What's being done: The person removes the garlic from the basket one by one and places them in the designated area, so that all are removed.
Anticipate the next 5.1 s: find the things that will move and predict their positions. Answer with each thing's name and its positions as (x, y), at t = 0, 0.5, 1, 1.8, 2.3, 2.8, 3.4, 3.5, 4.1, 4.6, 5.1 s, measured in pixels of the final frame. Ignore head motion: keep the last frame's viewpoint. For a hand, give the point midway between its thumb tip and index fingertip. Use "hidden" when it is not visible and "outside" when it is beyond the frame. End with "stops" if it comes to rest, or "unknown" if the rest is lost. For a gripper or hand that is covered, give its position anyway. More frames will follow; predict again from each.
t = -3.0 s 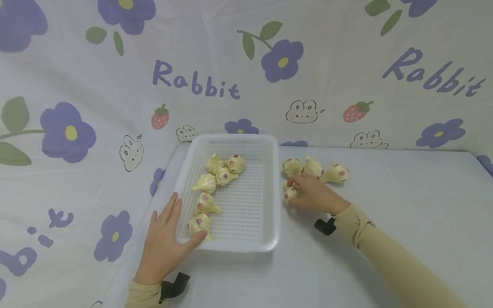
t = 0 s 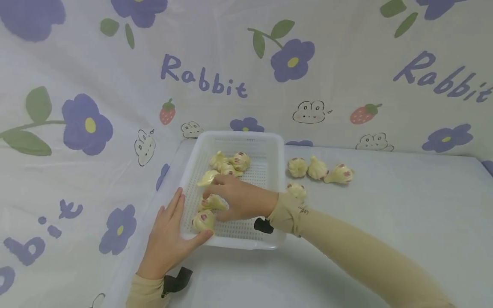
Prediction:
garlic bulb: (203, 221) (203, 221) (203, 224) (207, 225) (208, 223) (212, 215) (215, 209) (216, 209) (227, 201) (245, 194) (257, 188)
right hand: (219, 203) (209, 217) (206, 223) (212, 227) (214, 224) (219, 216) (221, 210) (222, 208) (235, 200) (248, 195) (259, 190)

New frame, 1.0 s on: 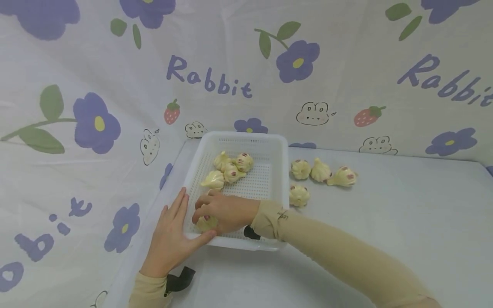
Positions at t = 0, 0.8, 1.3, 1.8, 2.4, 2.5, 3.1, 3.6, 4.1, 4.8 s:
garlic bulb: (206, 223) (210, 225) (211, 223) (216, 215) (218, 209) (219, 208) (231, 201) (249, 194) (261, 188) (283, 183)
right hand: (210, 223) (215, 227) (217, 224) (222, 215) (225, 210) (225, 208) (238, 200) (252, 195) (262, 190) (283, 183)

